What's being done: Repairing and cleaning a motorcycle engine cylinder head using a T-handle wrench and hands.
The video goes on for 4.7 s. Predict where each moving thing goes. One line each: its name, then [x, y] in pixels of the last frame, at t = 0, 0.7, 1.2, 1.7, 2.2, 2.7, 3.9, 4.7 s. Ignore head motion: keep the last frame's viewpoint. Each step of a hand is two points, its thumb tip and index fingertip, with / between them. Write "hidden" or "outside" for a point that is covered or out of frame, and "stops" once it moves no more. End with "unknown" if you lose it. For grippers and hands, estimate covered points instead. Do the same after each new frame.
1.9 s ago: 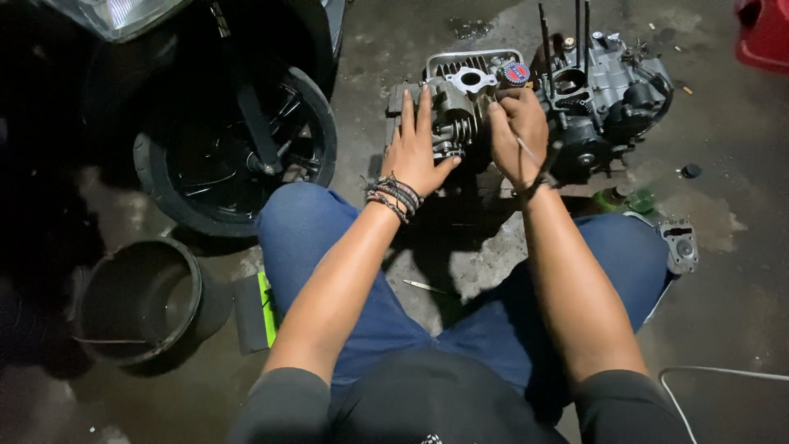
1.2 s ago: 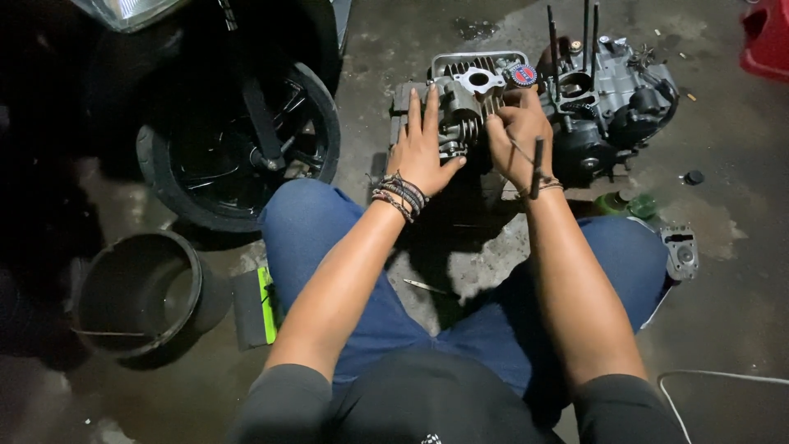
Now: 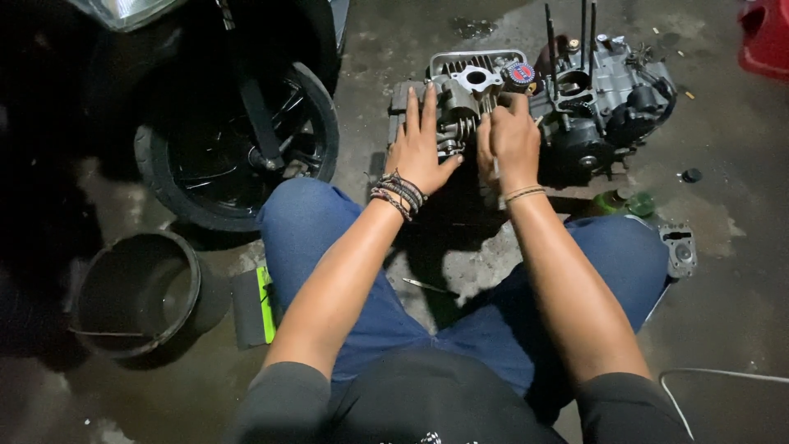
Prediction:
T-handle wrench: [496, 166] [514, 158] [534, 142] [528, 137] [521, 129] [532, 126] [553, 144] [545, 123]
left hand: [452, 157]/[429, 87] [455, 157]/[427, 87] [464, 152]/[426, 83] [468, 144]/[423, 80] [469, 143]/[422, 77] [469, 144]/[428, 76] [463, 155]/[432, 83] [462, 159]/[436, 83]
right hand: [502, 114]/[501, 100] [488, 112]/[491, 118] [492, 107]/[494, 115] [496, 101]/[491, 107] [492, 101]/[493, 106] [495, 117]/[508, 115] [509, 138]/[513, 160] [512, 109]/[511, 130]

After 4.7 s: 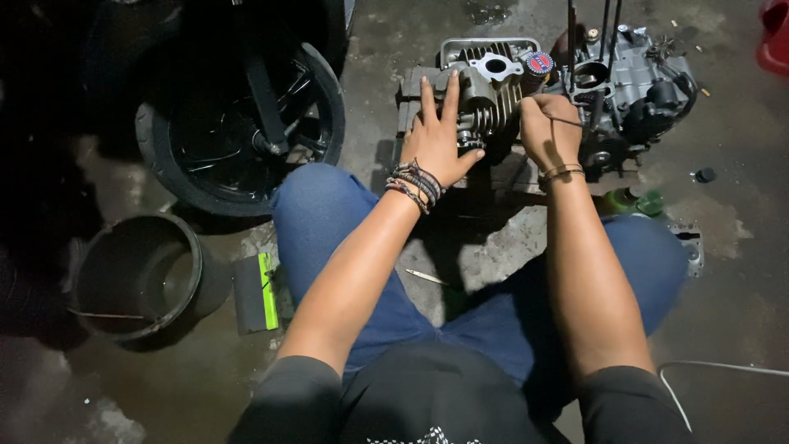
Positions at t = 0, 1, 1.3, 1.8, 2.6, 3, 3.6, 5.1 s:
T-handle wrench: [562, 120] [562, 126] [559, 113] [567, 149] [558, 141] [577, 143] [556, 141] [545, 140]
right hand: [529, 104]/[526, 125] [520, 101]/[522, 104] [521, 103]/[522, 113] [523, 136]/[527, 135] [515, 117]/[515, 126] [531, 116]/[531, 117] [529, 100]/[523, 120] [513, 93]/[511, 95]

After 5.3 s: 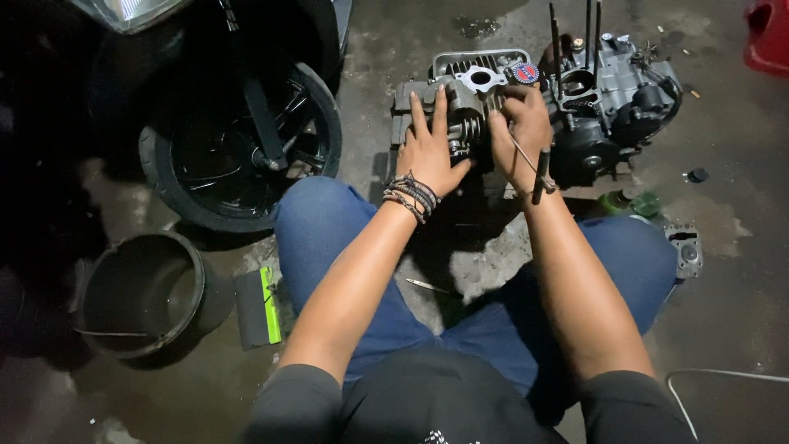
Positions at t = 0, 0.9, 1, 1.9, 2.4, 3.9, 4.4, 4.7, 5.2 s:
finned metal cylinder head: [465, 115] [464, 113] [464, 113] [466, 115] [457, 119] [448, 120] [445, 121] [444, 118] [449, 114]
T-handle wrench: [524, 153] [561, 172] [554, 185] [563, 153] [539, 136] [558, 130] [533, 160] [549, 138] [520, 110]
left hand: [461, 163]/[439, 89] [439, 151]/[425, 81] [435, 141]/[423, 83] [468, 160]/[461, 146] [458, 169]/[409, 100] [436, 127]/[410, 102] [435, 126]/[406, 101] [435, 125]/[411, 101] [439, 121]/[415, 96]
right hand: [496, 116]/[493, 102] [522, 137]/[527, 142] [516, 143]/[521, 148] [557, 144]/[527, 147] [522, 127]/[514, 119] [547, 109]/[526, 94] [507, 145]/[494, 126] [520, 122]/[508, 120] [501, 85]/[497, 100]

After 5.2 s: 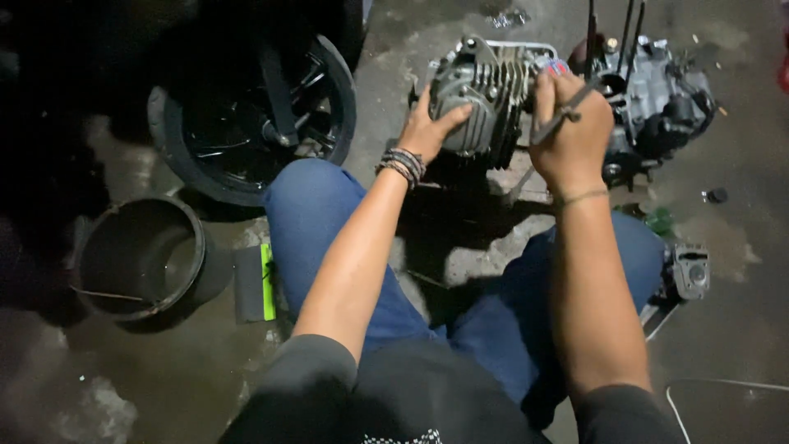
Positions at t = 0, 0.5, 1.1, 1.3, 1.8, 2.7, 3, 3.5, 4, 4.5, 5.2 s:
T-handle wrench: [562, 107] [556, 116] [557, 119] [562, 122] [573, 118] [546, 126] [551, 124] [554, 131] [560, 133] [564, 121] [576, 105]
left hand: [469, 110]/[444, 80] [486, 106]/[440, 78] [480, 109]/[438, 85] [481, 107]/[438, 82] [477, 108]/[433, 83] [486, 111]/[439, 85] [490, 108]/[444, 83] [491, 109]/[447, 82] [491, 112]/[445, 83] [488, 109]/[444, 81] [483, 114]/[439, 83]
right hand: [546, 78]/[537, 94] [542, 81]/[538, 104] [543, 78]/[540, 105] [556, 78]/[536, 107] [569, 69]/[545, 105] [538, 85]/[530, 99] [548, 76]/[534, 109] [549, 82]/[542, 113] [557, 81]/[549, 118] [564, 72]/[551, 81] [575, 58]/[557, 67]

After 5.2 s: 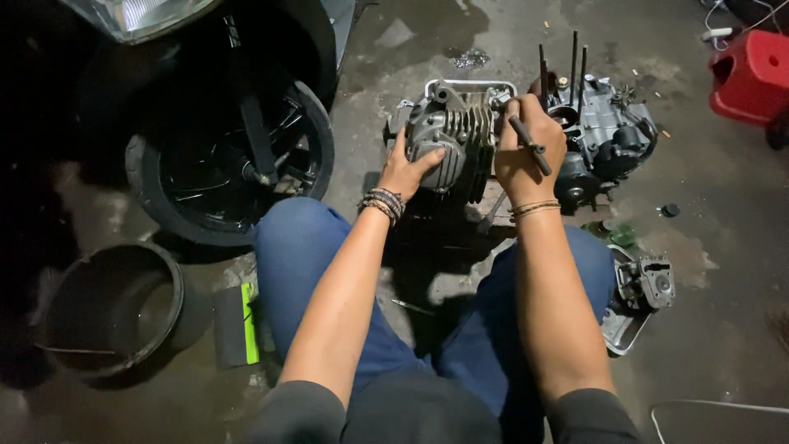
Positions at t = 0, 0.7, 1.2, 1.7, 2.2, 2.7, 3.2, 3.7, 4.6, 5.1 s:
T-handle wrench: [528, 143] [533, 149] [507, 156] [522, 157] [540, 164] [520, 161] [503, 170] [500, 189] [495, 171] [505, 170]
right hand: [521, 103]/[508, 111] [520, 103]/[504, 111] [492, 114]/[487, 124] [502, 111]/[486, 122] [524, 106]/[497, 109] [501, 107]/[487, 108] [482, 119]/[476, 119] [479, 138]/[477, 138] [482, 142]/[472, 125] [487, 142]/[475, 129]

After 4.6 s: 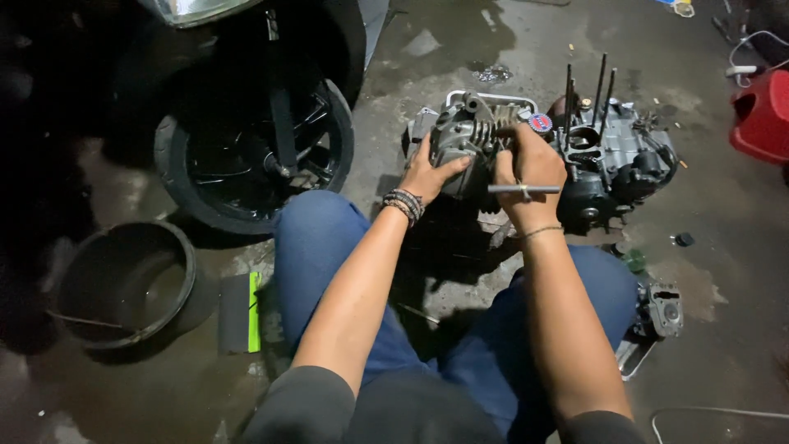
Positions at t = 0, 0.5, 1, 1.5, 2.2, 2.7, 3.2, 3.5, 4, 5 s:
T-handle wrench: [521, 185] [531, 185] [521, 174] [521, 184] [576, 210] [583, 197] [573, 187] [558, 183] [552, 189] [545, 202]
right hand: [511, 155]/[502, 138] [516, 156]/[505, 142] [512, 147]/[492, 138] [510, 151]/[490, 138] [564, 179]/[537, 161] [566, 171]/[532, 155] [552, 162]/[523, 147] [542, 157]/[531, 160] [534, 162]/[528, 166] [526, 168]/[523, 171]

